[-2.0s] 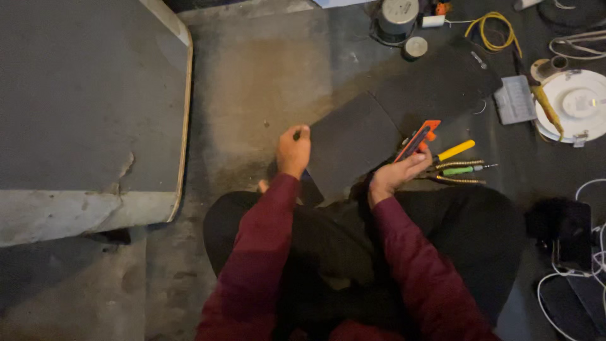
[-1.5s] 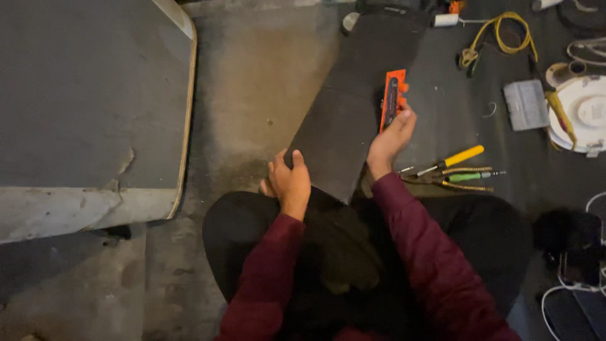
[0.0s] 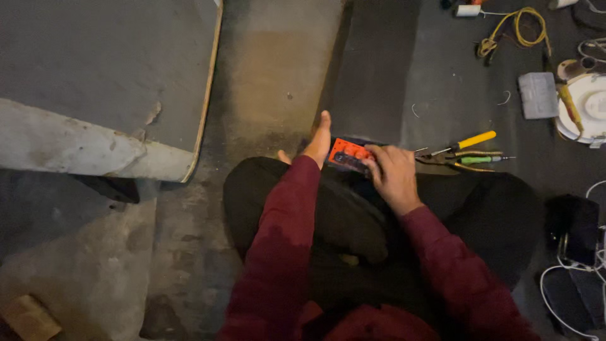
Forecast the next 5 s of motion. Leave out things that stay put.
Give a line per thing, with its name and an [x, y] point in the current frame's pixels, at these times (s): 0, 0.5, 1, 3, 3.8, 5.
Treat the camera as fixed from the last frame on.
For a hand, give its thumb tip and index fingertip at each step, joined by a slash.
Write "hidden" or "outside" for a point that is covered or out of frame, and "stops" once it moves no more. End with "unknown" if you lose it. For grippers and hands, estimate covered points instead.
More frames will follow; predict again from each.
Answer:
black wooden speaker cabinet: [367, 76] [402, 59] outside outside outside outside
orange audio control panel: [354, 157] [399, 117] [399, 40] outside outside outside
left hand: [325, 116]/[328, 121] [367, 124]/[344, 96] [350, 20]/[351, 15] outside outside outside
right hand: [365, 162]/[369, 148] [422, 118]/[423, 101] [438, 21]/[432, 9] outside outside outside

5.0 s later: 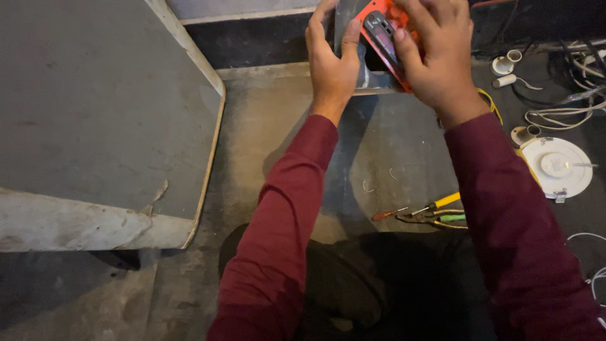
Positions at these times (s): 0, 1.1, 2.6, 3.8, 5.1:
black wooden speaker cabinet: [374, 62] [361, 47] [371, 53] [392, 69] [408, 122]
orange audio control panel: [386, 40] [378, 50] [396, 57] [413, 86] [412, 174]
left hand: [353, 23]/[332, 2] [371, 31]/[318, 6] [366, 58]/[317, 32] [381, 90]/[351, 56] [378, 148]/[361, 116]
right hand: [401, 37]/[403, 0] [390, 30]/[385, 19] [401, 34]/[420, 12] [402, 83]/[426, 59] [401, 175]/[426, 160]

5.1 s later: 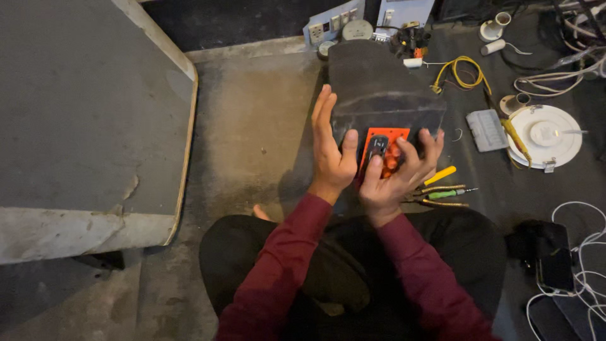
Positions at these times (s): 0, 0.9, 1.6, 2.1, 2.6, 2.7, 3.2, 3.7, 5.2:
black wooden speaker cabinet: [381, 99] [414, 49] [402, 42] [396, 43] [389, 44] [391, 45] [395, 68] [334, 71] [265, 85]
orange audio control panel: [383, 154] [446, 58] [447, 77] [377, 152] [362, 158] stops
left hand: [352, 129]/[331, 96] [409, 55]/[388, 16] [347, 18]/outside [339, 16]/outside [339, 24]/outside [345, 33]/outside [359, 60]/[340, 35] [298, 34]/[280, 15] [373, 157]/[378, 139]
right hand: [378, 156]/[402, 138] [463, 51]/[466, 32] [461, 75]/[467, 65] [387, 146]/[392, 145] [429, 84]/[456, 60] [421, 74]/[456, 51] [432, 91]/[461, 63] [371, 29]/outside [376, 143]/[386, 128]

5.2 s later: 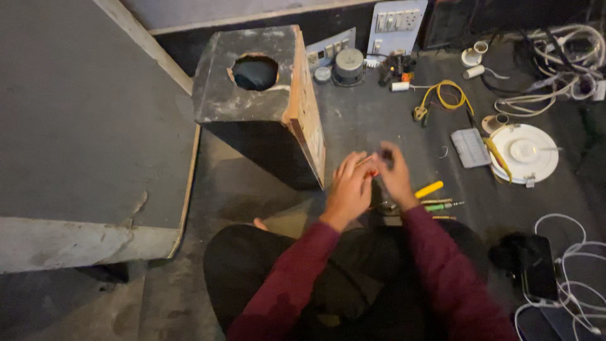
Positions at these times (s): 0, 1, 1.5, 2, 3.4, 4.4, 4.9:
black wooden speaker cabinet: [265, 109] [260, 105] [263, 98] [267, 91] [170, 151] stops
round speaker driver: [348, 67] [348, 67] [351, 68] hidden outside [234, 31] [245, 26]
left hand: [370, 177]/[375, 161] [282, 126]/[274, 105] unknown
right hand: [373, 160]/[382, 145] [336, 101]/[356, 81] [342, 82]/[363, 67] [341, 133]/[355, 114] outside [285, 48]/outside [298, 38]/outside

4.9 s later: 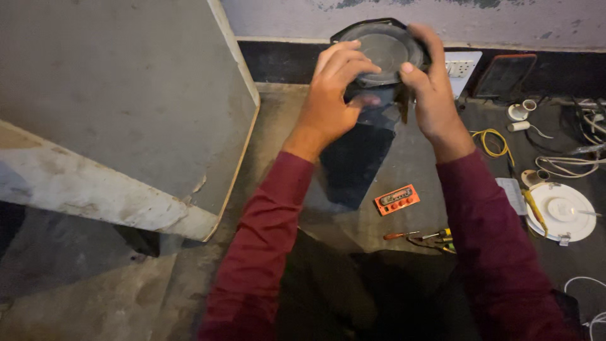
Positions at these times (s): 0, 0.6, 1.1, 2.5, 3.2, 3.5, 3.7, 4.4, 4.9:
round speaker driver: [379, 54] [372, 65] [372, 64] [422, 74] [434, 212] [416, 216] [413, 209] [396, 214] [388, 211]
left hand: [378, 102]/[375, 69] [378, 105]/[368, 79] [378, 104]/[370, 79] [415, 118]/[396, 81] [423, 233]/[422, 215] [402, 233]/[406, 216] [400, 223]/[399, 199] [389, 221]/[383, 195] [375, 219]/[377, 192]
right hand: [408, 71]/[414, 27] [396, 80]/[389, 79] [401, 76]/[390, 75] [476, 83]/[472, 44] [465, 202]/[437, 196] [421, 213]/[413, 206] [413, 207]/[411, 197] [400, 218]/[406, 204] [391, 223]/[401, 206]

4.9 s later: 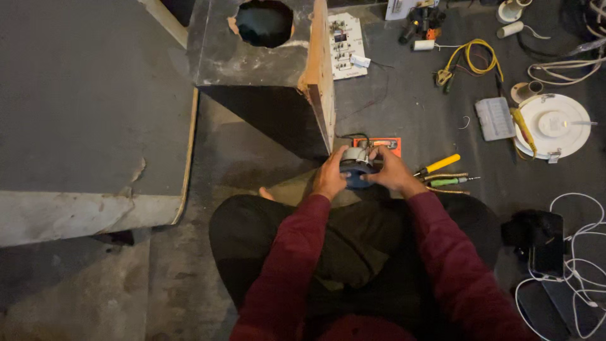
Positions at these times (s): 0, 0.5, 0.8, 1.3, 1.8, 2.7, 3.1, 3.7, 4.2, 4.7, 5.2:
black wooden speaker cabinet: [270, 76] [270, 76] [270, 76] [270, 76] [270, 76] [211, 82] [302, 46] [346, 36] [278, 13] [295, 26] [294, 45]
left hand: [347, 175]/[345, 145] [342, 177]/[344, 146] [346, 175]/[353, 147] [347, 172]/[351, 151] [294, 148]/[272, 139] [265, 130]/[232, 135] [283, 119]/[277, 107] [291, 55]/[296, 46] [282, 40]/[243, 20] [294, 52]/[253, 28] [348, 159]/[342, 143]
right hand: [364, 178]/[373, 158] [362, 180]/[370, 158] [370, 176]/[380, 156] [366, 165]/[376, 151] [341, 142]/[361, 108] [274, 127]/[290, 86] [316, 100]/[362, 58] [325, 98]/[396, 42] [295, 47]/outside [309, 57]/[330, 19] [358, 151]/[366, 143]

